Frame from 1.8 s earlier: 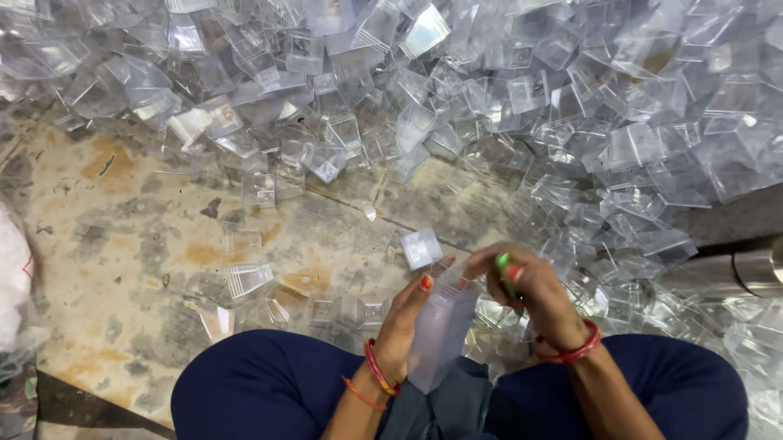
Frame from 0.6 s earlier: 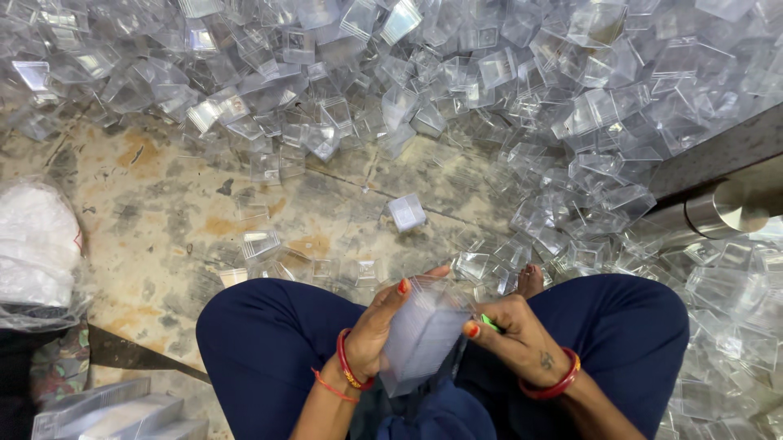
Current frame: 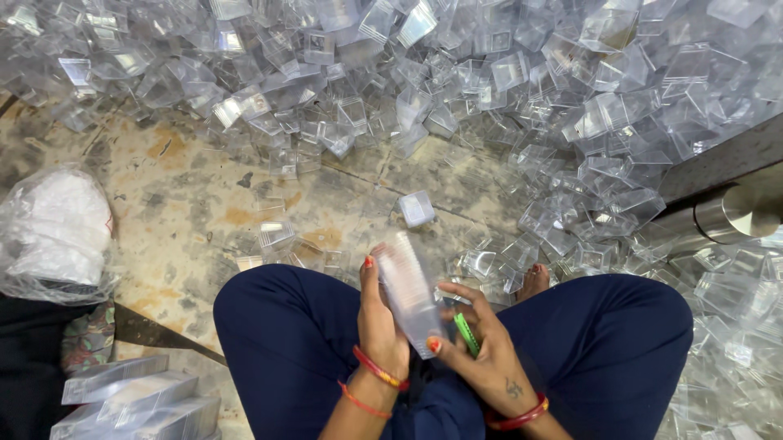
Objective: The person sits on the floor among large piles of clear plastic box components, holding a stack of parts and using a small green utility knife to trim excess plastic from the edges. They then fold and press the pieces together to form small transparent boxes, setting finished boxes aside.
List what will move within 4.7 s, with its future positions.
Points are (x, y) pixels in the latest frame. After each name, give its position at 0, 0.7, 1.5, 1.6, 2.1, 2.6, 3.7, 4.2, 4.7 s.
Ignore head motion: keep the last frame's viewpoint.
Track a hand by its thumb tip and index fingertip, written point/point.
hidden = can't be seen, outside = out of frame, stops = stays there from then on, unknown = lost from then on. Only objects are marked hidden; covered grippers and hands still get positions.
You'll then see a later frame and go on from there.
small green utility knife: (466, 334) (484, 411) (487, 265) (488, 264) (458, 250) (460, 240) (443, 221) (436, 222) (411, 195)
tall stack of clear plastic boxes: (410, 293) (470, 293) (173, 325) (192, 331) (167, 328) (156, 330) stops
clear plastic box: hidden hidden hidden hidden hidden hidden (414, 231) (405, 224) (348, 240)
left hand: (366, 260)/(386, 243) (488, 375)/(409, 258) (174, 298)/(180, 312) (203, 308)/(211, 320) (162, 311)/(181, 304) (226, 239)/(213, 227) (411, 246)/(418, 217) (392, 220)/(404, 216) (355, 240)/(353, 227)
right hand: (434, 345)/(448, 287) (504, 317)/(481, 337) (471, 229)/(461, 225) (475, 232)/(466, 228) (442, 222)/(434, 215) (449, 215)/(440, 209) (426, 227)/(421, 224) (421, 227)/(420, 234) (395, 193)/(407, 193)

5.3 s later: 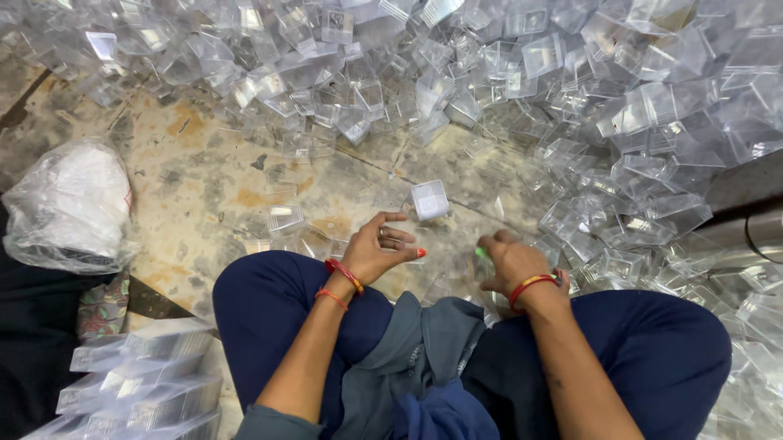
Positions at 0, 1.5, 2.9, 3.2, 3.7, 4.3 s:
small green utility knife: (482, 255) (515, 256) (501, 244) (498, 238) (506, 229) (508, 232)
short stack of clear square boxes: (429, 200) (429, 200) (426, 195) (424, 190) (417, 189) (417, 189)
clear plastic box: (395, 241) (373, 236) hidden hidden hidden hidden
clear plastic box: hidden (501, 218) (484, 208) (480, 207) (503, 184) (501, 187)
left hand: (420, 256)/(408, 220) (386, 258)/(393, 220) (424, 204)/(424, 183) (418, 202)/(423, 189) (290, 171)/(257, 180) (330, 162)/(333, 138)
right hand: (483, 288)/(482, 246) (527, 205)/(504, 199) (501, 195)/(486, 193) (498, 191)/(484, 191) (515, 180)/(518, 178) (511, 185)/(524, 181)

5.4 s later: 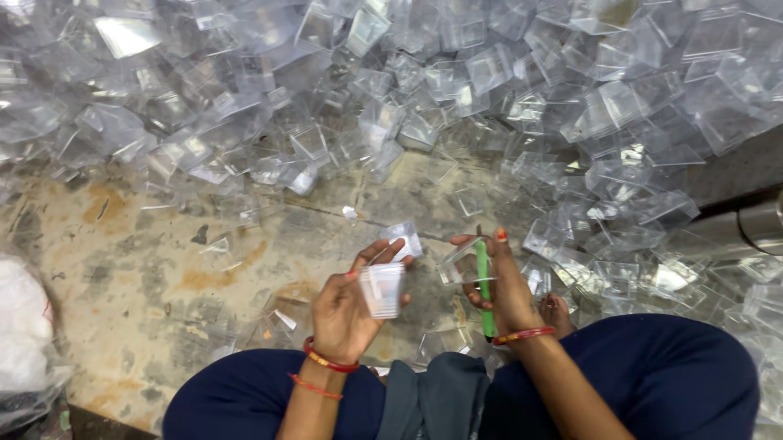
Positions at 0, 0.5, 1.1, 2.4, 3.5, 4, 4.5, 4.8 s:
small green utility knife: (485, 287) (476, 283) (475, 281) (462, 290) (460, 292) (460, 292) (466, 235) (449, 196)
stack of nested clear plastic boxes: (382, 290) (389, 284) (388, 286) (378, 300) (383, 297) (388, 311) (392, 307) (381, 296)
clear plastic box: (464, 263) (457, 261) (455, 262) (440, 270) (437, 271) (434, 272) hidden hidden
left hand: (351, 272)/(386, 243) (361, 271)/(385, 241) (363, 269)/(383, 242) (356, 268)/(390, 254) (361, 280)/(390, 254) (390, 279)/(405, 265) (391, 280)/(405, 266) (384, 278)/(391, 262)
right hand: (505, 231)/(455, 244) (485, 231)/(448, 240) (481, 231)/(446, 240) (464, 242)/(435, 247) (459, 242)/(431, 248) (455, 246)/(430, 249) (439, 226)/(435, 211) (439, 201)/(446, 191)

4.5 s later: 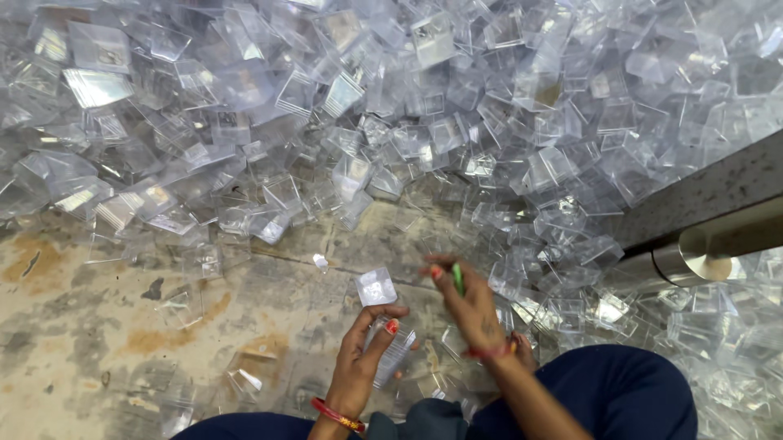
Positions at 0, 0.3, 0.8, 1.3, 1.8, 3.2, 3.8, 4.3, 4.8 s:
small green utility knife: (459, 277) (433, 242) (461, 279) (443, 224) (402, 252) (437, 294) (462, 299) (454, 341) (451, 319)
stack of nested clear plastic boxes: (393, 353) (379, 342) (376, 337) (375, 323) (368, 309) (363, 351) (359, 361) (422, 386) (409, 398)
left hand: (392, 325)/(401, 310) (383, 323)/(386, 308) (388, 325)/(384, 290) (370, 301)/(378, 287) (357, 292)/(342, 262) (380, 343)/(369, 292) (390, 352)/(373, 309) (437, 428)/(414, 349) (446, 410)/(420, 351)
right hand: (434, 270)/(427, 256) (425, 246)/(430, 236) (435, 277)/(432, 273) (415, 215)/(408, 216) (374, 260)/(375, 266) (402, 283)/(395, 281) (432, 292)/(431, 282) (433, 381)/(418, 326) (434, 370)/(416, 312)

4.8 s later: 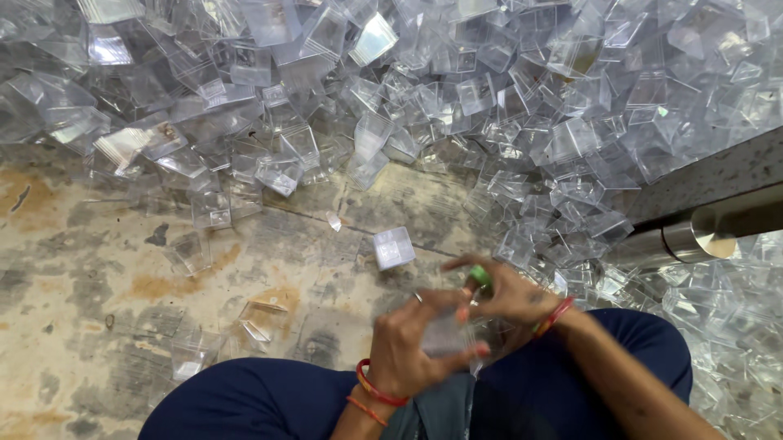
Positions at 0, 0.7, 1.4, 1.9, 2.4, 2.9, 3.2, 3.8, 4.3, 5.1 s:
small green utility knife: (478, 276) (491, 247) (462, 274) (540, 186) (504, 236) (549, 205) (540, 214) (522, 225) (423, 223) (486, 279)
stack of nested clear plastic boxes: (450, 339) (423, 305) (432, 303) (431, 300) (441, 305) (436, 301) (439, 300) (440, 298) (441, 308) (439, 313)
left hand: (485, 349)/(461, 298) (428, 280)/(426, 257) (437, 277)/(429, 251) (443, 280)/(432, 260) (450, 284)/(440, 258) (448, 282)/(435, 255) (452, 284)/(438, 257) (458, 284)/(438, 249) (458, 302)/(445, 266) (455, 303)/(440, 273)
right hand: (462, 321)/(443, 270) (466, 248)/(456, 246) (444, 276)/(430, 282) (509, 179)/(519, 187) (478, 233)/(465, 247) (529, 215)/(536, 213) (510, 226)/(508, 222) (485, 230)/(480, 224) (409, 232)/(412, 208) (480, 304)/(476, 271)

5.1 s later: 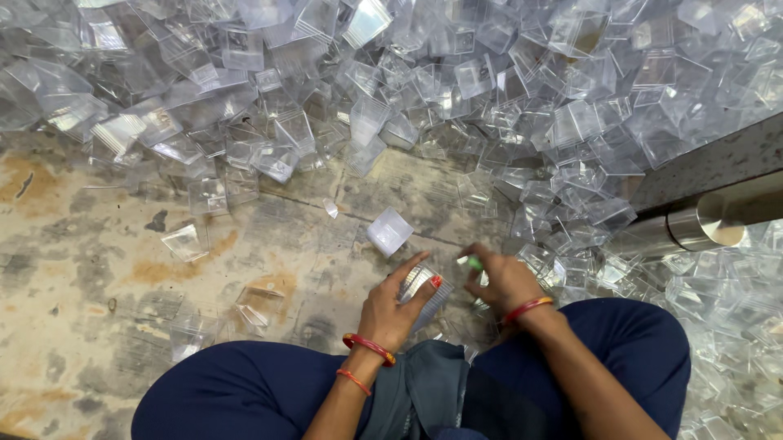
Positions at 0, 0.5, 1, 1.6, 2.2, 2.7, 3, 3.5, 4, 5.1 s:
small green utility knife: (473, 263) (479, 283) (498, 263) (502, 259) (495, 258) (481, 249) (476, 304) (476, 281) (516, 274) (487, 198)
stack of nested clear plastic boxes: (422, 295) (429, 310) (422, 299) (430, 288) (438, 292) (445, 300) (417, 289) (418, 287) (431, 292) (410, 239)
left hand: (437, 285)/(425, 255) (433, 287)/(438, 263) (427, 276)/(434, 259) (433, 278)/(429, 249) (452, 289)/(448, 248) (436, 277)/(445, 253) (377, 252)/(422, 245) (388, 253)/(423, 241) (437, 283)/(434, 249) (425, 258)/(425, 199)
right hand: (467, 287)/(464, 254) (469, 304)/(436, 264) (490, 271)/(495, 245) (474, 243)/(462, 251) (467, 271)/(460, 262) (457, 265)/(454, 257) (481, 333)/(471, 303) (478, 301)/(476, 266) (497, 218)/(478, 228) (467, 206)/(457, 210)

